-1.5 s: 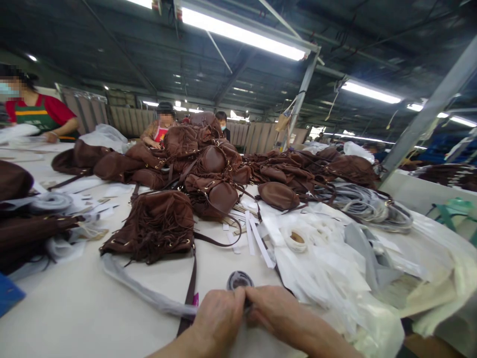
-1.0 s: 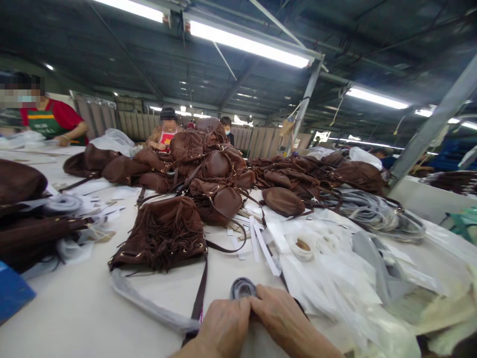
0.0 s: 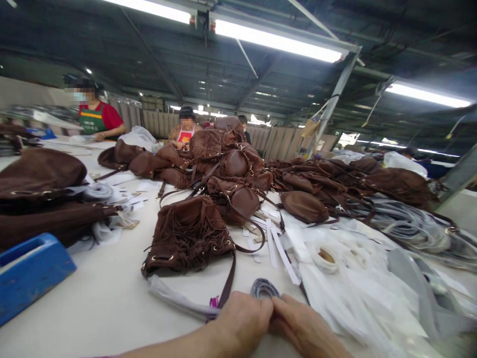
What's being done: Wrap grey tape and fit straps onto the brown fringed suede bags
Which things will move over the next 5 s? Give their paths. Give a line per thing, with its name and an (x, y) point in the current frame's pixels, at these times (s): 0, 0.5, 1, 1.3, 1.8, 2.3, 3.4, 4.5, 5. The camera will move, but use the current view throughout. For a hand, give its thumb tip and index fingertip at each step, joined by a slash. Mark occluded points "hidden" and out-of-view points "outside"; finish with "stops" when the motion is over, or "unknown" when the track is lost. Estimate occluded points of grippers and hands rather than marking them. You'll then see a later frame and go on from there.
brown fringed suede bag: (188, 235) (193, 241) (199, 248) (200, 256) (202, 254) (201, 248) (187, 247) (194, 233) (191, 237)
coiled grey-wrapped strap: (265, 292) (269, 300) (267, 294) (266, 297) (265, 285) (265, 279) (211, 291) (128, 198) (204, 261)
adhesive paper strip: hidden hidden hidden hidden hidden hidden hidden (271, 235) (275, 265)
left hand: (263, 323)/(264, 317) (264, 321)/(264, 313) (262, 317)/(264, 311) (262, 322)/(264, 309) (259, 307)/(260, 302) (241, 285)/(258, 276) (206, 271)/(214, 285) (127, 204)/(124, 197) (200, 253)/(203, 271)
right hand: (281, 323)/(275, 326) (284, 321)/(277, 320) (282, 315)/(274, 314) (281, 317)/(274, 316) (280, 305)/(273, 305) (277, 301)/(274, 298) (233, 287)/(219, 243) unknown

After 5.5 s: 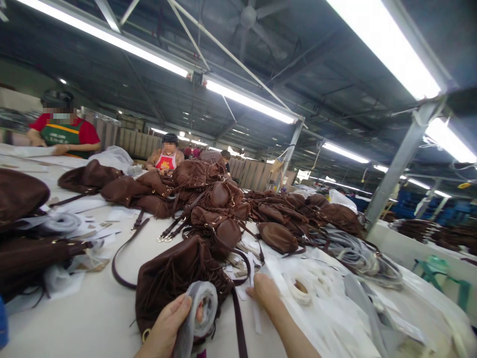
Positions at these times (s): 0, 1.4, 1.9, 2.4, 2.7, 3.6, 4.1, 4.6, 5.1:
coiled grey-wrapped strap: (201, 308) (204, 317) (206, 313) (218, 322) (220, 323) (223, 334) (223, 350) (221, 348) (225, 324)
adhesive paper strip: (256, 308) hidden outside outside outside outside outside outside outside
left hand: (196, 293)/(198, 314) (204, 310)/(208, 313) (206, 311)/(214, 306) (214, 338)/(220, 343) (215, 340)/(219, 350) outside/(225, 306) outside/(225, 306) outside (216, 341)/(216, 345)

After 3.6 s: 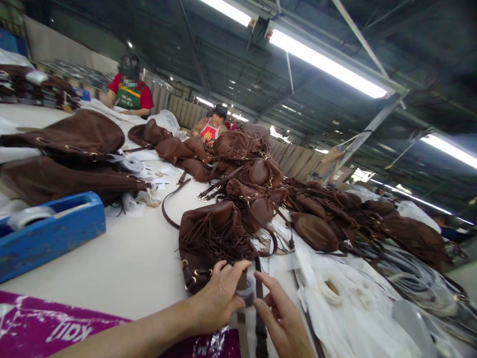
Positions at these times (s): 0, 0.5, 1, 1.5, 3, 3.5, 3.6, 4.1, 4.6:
coiled grey-wrapped strap: (247, 287) (244, 299) (242, 296) (249, 281) (242, 283) (242, 282) (239, 278) (241, 283) (242, 278)
adhesive paper strip: (242, 323) (243, 338) (243, 344) (249, 328) (254, 289) (252, 286) (249, 283) (246, 293) (246, 282)
left hand: (236, 303)/(252, 267) (239, 310)/(251, 268) (234, 312)/(239, 308) (240, 290)/(240, 293) (242, 303)/(242, 307) (240, 296)/(242, 307) (241, 292)/(242, 306) (241, 292)/(238, 304) (239, 284)/(236, 296)
right hand: (252, 299)/(252, 278) (246, 312)/(238, 291) (249, 315)/(243, 308) (271, 308)/(261, 283) (250, 295)/(247, 300) (248, 292)/(244, 302) (245, 290)/(242, 296) (281, 280)/(277, 271) (245, 290)/(240, 290)

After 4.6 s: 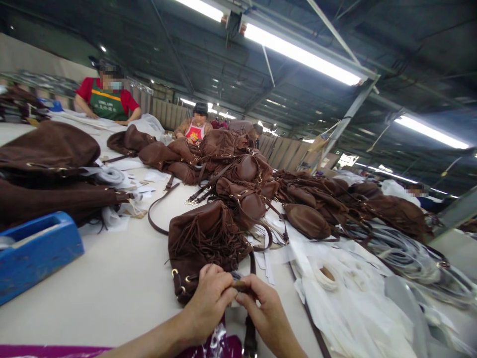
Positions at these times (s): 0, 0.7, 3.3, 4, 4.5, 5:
coiled grey-wrapped strap: (236, 281) (234, 282) (244, 270) (238, 271) (240, 277) (242, 279)
adhesive paper strip: (240, 285) (238, 296) (242, 280) (235, 280) (237, 287) (236, 288)
left hand: (233, 289)/(231, 302) (232, 295)/(233, 299) (243, 285)/(240, 286) (237, 283)/(237, 284) (238, 281)/(234, 286) (236, 283)/(233, 291)
right hand: (240, 294)/(235, 294) (244, 296)/(235, 303) (400, 340)/(404, 350) (239, 287)/(242, 305) (239, 292)/(239, 289) unknown

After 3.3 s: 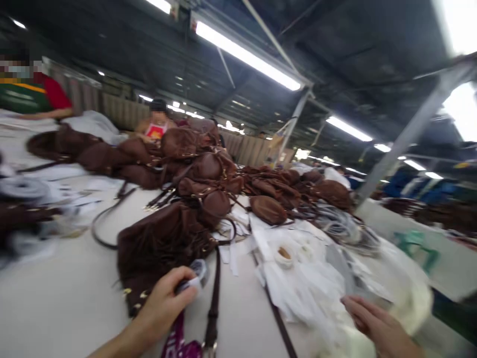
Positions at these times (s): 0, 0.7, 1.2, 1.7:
coiled grey-wrapped strap: (196, 274) (189, 278) (190, 283) (190, 286)
adhesive paper strip: (193, 285) (186, 288) (186, 295) (184, 297)
left hand: (193, 291)/(192, 293) (185, 292)/(187, 293) (185, 289)/(182, 296) (183, 292)/(181, 301)
right hand: (325, 295)/(328, 302) (189, 295)/(194, 312) (188, 300)/(191, 297) unknown

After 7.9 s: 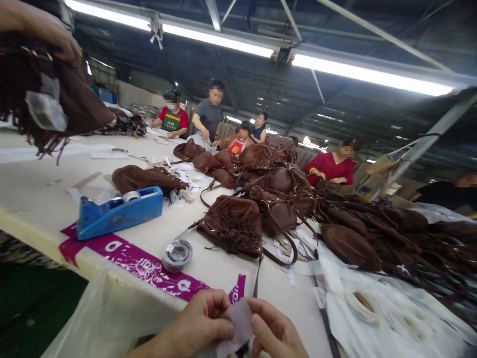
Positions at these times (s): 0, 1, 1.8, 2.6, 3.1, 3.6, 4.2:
translucent white sleeve: (237, 326) (210, 325) (214, 350) outside outside (211, 348) (212, 349)
brown buckle strap: (256, 283) (254, 321) (237, 311) (231, 313) (233, 314) (232, 313) (225, 315)
left hand: (233, 336)/(230, 321) (214, 330)/(208, 321) (223, 351)/(213, 347) outside outside (214, 351)/outside (220, 329)/(217, 357)
right hand: (246, 312)/(237, 318) (247, 300)/(261, 281) (237, 317)/(249, 286) (218, 316)/(239, 282) (218, 317)/(240, 279) (221, 316)/(234, 280) (227, 309)/(223, 298)

